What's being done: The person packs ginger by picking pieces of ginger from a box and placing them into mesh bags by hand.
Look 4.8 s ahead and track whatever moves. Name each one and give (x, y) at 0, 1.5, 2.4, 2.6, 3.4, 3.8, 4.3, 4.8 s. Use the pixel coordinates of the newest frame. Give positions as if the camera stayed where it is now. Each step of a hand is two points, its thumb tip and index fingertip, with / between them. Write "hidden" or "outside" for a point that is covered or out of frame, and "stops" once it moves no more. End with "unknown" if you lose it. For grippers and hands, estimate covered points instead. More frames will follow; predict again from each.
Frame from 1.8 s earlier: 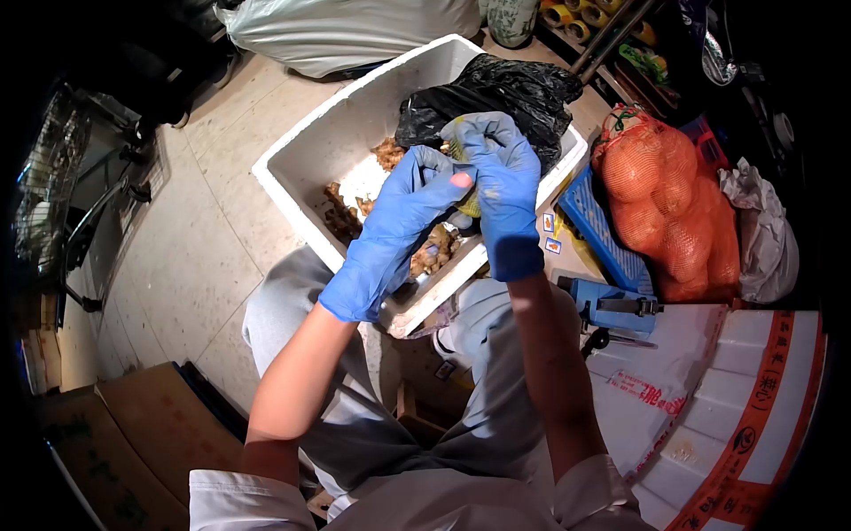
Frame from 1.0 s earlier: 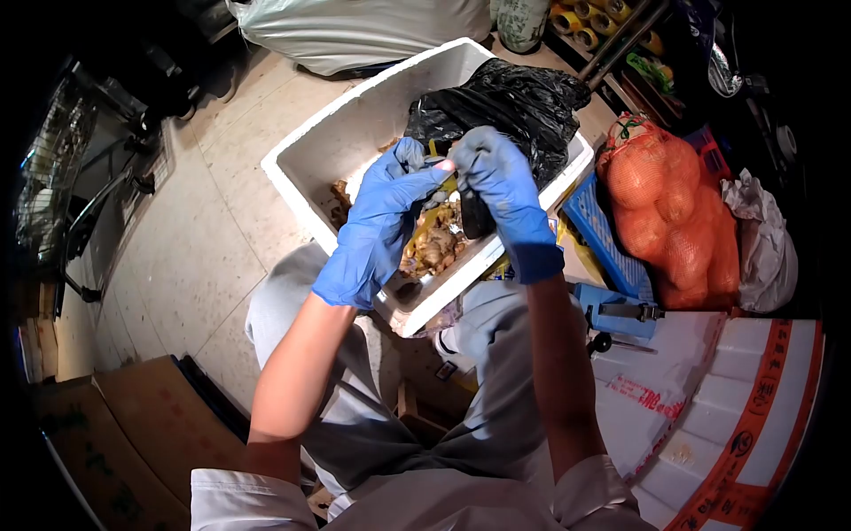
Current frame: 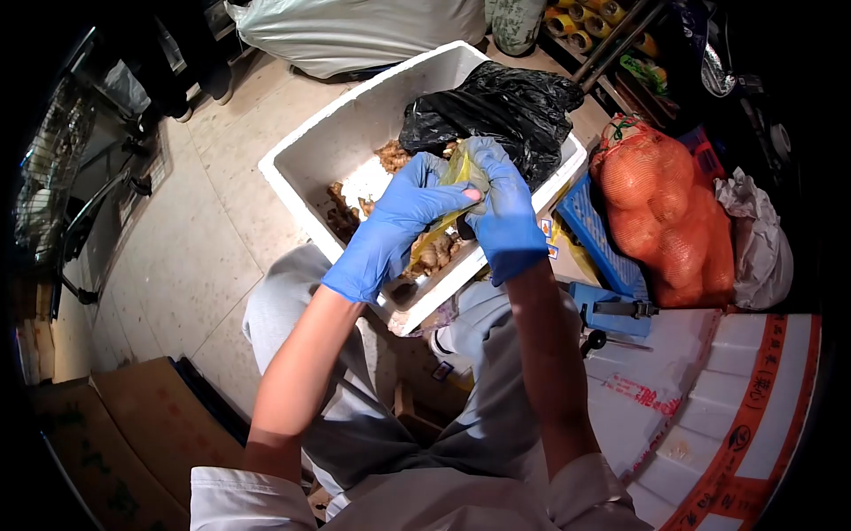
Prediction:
yellow mesh bag: (455, 186) (427, 181) (429, 186) (437, 188) (418, 176) (418, 179) (467, 186) (462, 224)
left hand: (475, 180)/(459, 174) (393, 159)/(396, 161) (415, 154)/(425, 153) (433, 184)/(415, 171) (381, 158)/(394, 148) (389, 148)/(408, 141) (432, 165)/(456, 165) (454, 219)/(483, 202)
right hand: (480, 151)/(472, 140) (462, 162)/(441, 145) (456, 170)/(445, 157) (448, 189)/(440, 170) (457, 158)/(436, 140) (419, 168)/(417, 155) (491, 151)/(471, 136) (468, 185)/(454, 160)

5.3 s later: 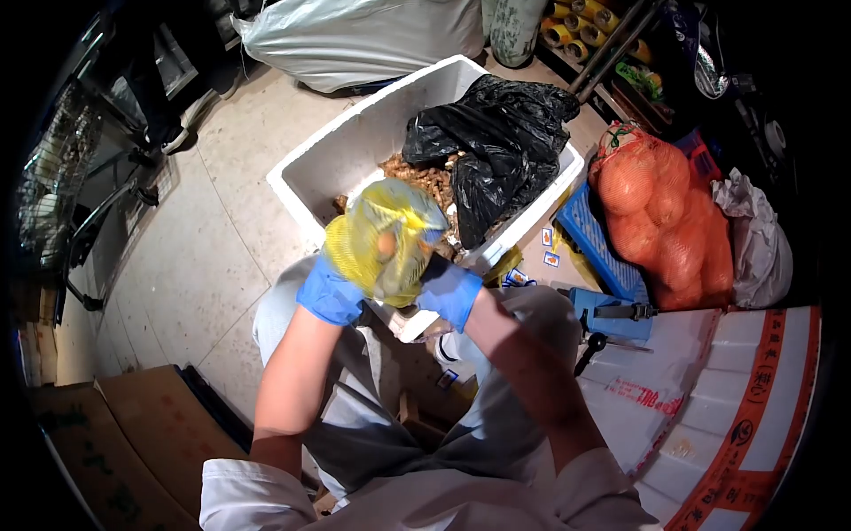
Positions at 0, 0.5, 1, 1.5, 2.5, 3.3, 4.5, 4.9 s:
yellow mesh bag: (383, 242) (261, 207) (225, 233) (270, 216) (308, 198) (266, 228) (289, 227) (252, 279)
large branched ginger root: hidden hidden (392, 219) (384, 223) (360, 123) (284, 159) (339, 203) (304, 274)
small ginger piece: hidden hidden hidden hidden hidden (362, 188) (306, 193) (240, 249)
left hand: (381, 217)/(401, 211) (242, 160)/(260, 140) (202, 200)/(210, 183) (250, 196)/(258, 181) (310, 171)/(334, 157) (242, 213)/(254, 192) (284, 197)/(309, 199) (224, 261)/(237, 241)
right hand: (386, 280)/(373, 252) (366, 309)/(368, 317) (420, 215)/(424, 212) (383, 216)/(377, 209) (394, 97)/(395, 89) (353, 187)/(352, 179) (310, 200)/(304, 187) (320, 173)/(326, 179)

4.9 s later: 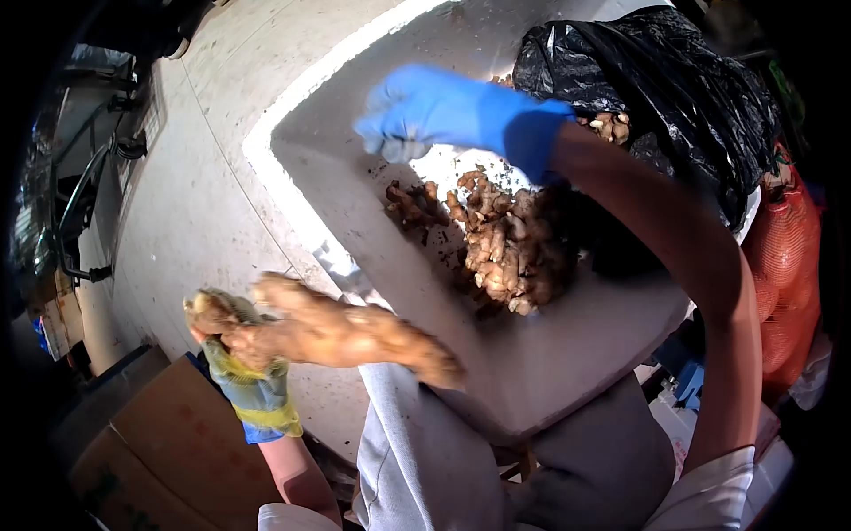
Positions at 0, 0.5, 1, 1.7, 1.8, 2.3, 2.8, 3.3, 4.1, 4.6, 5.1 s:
yellow mesh bag: (250, 372) (258, 374) (259, 370) (253, 380) (248, 391) (202, 511) outside outside outside outside outside
large branched ginger root: (339, 332) (239, 264) (238, 265) (229, 269) (219, 276) (144, 357) outside hidden outside outside outside
small ginger piece: (217, 313) (189, 297) (195, 299) (189, 309) (180, 319) (93, 424) hidden hidden hidden hidden hidden
elongated knobby ginger piece: (415, 203) (415, 203) (418, 197) (400, 167) (402, 170) hidden hidden hidden hidden hidden hidden
left hand: (194, 347)/(206, 299) (236, 317)/(212, 299) (205, 330)/(216, 303) (202, 343)/(210, 316) (192, 352)/(200, 326) (112, 477)/(99, 414) unknown
right hand: (362, 141)/(376, 151) (428, 194)/(415, 176) (413, 172)/(420, 174) (419, 147)/(397, 147) (425, 139)/(400, 143) unknown

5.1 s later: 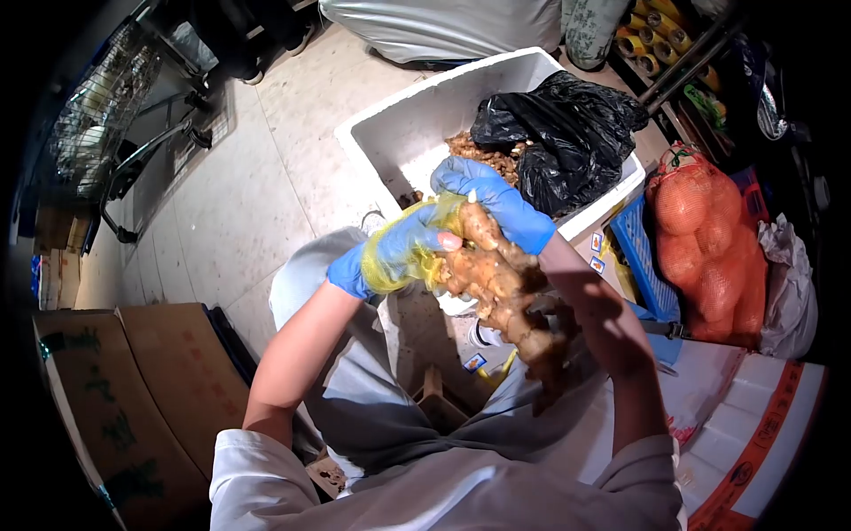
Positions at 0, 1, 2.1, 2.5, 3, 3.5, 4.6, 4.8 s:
yellow mesh bag: (410, 247) (447, 228) (424, 174) (404, 166) (422, 211) (453, 231) (477, 241) (476, 261)
large branched ginger root: (512, 312) (496, 283) (500, 156) (468, 130) (484, 240) (505, 266) (513, 278) (510, 313)
left hand: (460, 239)/(483, 223) (442, 221)/(457, 203) (381, 156)/(393, 138) (352, 146)/(362, 129) (374, 174)/(392, 154) (425, 190)/(437, 176) (443, 204)/(460, 192) (455, 222)/(472, 209)
right hand: (444, 179)/(442, 184) (487, 192)/(485, 167) (467, 205)/(460, 176) (479, 197)/(454, 197) (554, 171)/(532, 179) (523, 232)/(509, 215) (524, 181)/(521, 177) (496, 178)/(490, 187)

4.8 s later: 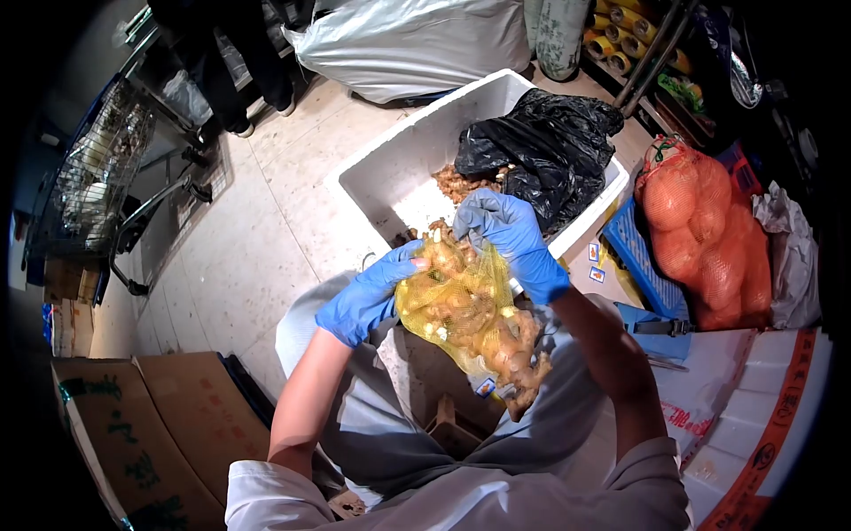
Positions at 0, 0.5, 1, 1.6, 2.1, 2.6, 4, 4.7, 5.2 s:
yellow mesh bag: (452, 295) (436, 289) (424, 294) (407, 283) (370, 321) (411, 329) (425, 282) (436, 264) (450, 236)
large branched ginger root: (492, 339) (480, 322) (468, 344) (455, 332) (393, 394) (450, 392) (471, 339) (484, 300) (483, 252)
left hand: (429, 261)/(447, 246) (393, 238)/(412, 220) (391, 244)/(413, 230) (373, 234)/(406, 230) (345, 249)/(371, 247) (398, 251)/(429, 234) (381, 236)/(421, 237) (381, 228)/(407, 214) (379, 219)/(398, 203)
right hand: (459, 217)/(456, 225) (510, 262)/(496, 248) (457, 255)/(468, 238) (456, 284)/(444, 249) (453, 263)/(456, 252) (485, 328)/(472, 312) (477, 241)/(474, 220) (512, 241)/(476, 197) (532, 191)/(537, 168)

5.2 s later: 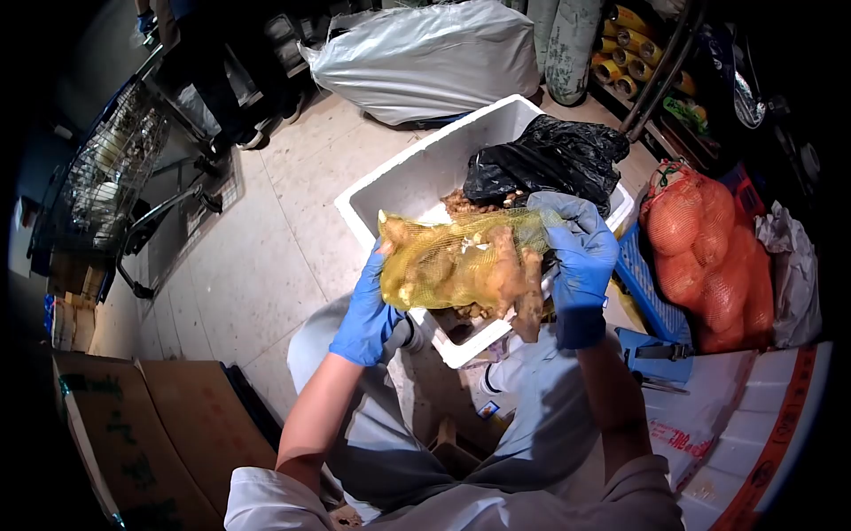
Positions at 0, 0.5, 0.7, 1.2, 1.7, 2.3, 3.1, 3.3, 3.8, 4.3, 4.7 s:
yellow mesh bag: (459, 263) (466, 258) (452, 245) (434, 223) (434, 222) (426, 220) (434, 241) (443, 246) (442, 244) (383, 217) (437, 265)
large branched ginger root: (489, 279) (490, 269) (478, 248) (461, 212) (461, 210) (451, 202) (460, 222) (464, 233) (454, 228) (396, 209) (458, 270)
left hand: (390, 244)/(409, 228) (397, 241)/(413, 227) (378, 236)/(393, 224) (366, 233)/(375, 216) (366, 235)/(375, 218) (361, 232)/(371, 220) (371, 235)/(379, 226) (384, 235)/(390, 226) (362, 230)/(367, 221) (307, 239)/(331, 224) (356, 245)/(372, 232)
right hand: (538, 222)/(544, 200) (564, 213)/(565, 198) (586, 204)/(586, 194) (513, 246)/(524, 226) (481, 238)/(494, 224) (484, 242)/(484, 232) (453, 271)/(456, 267) (453, 289)/(449, 273) (506, 247)/(510, 234) (542, 237)/(539, 229) (493, 262)/(500, 245)

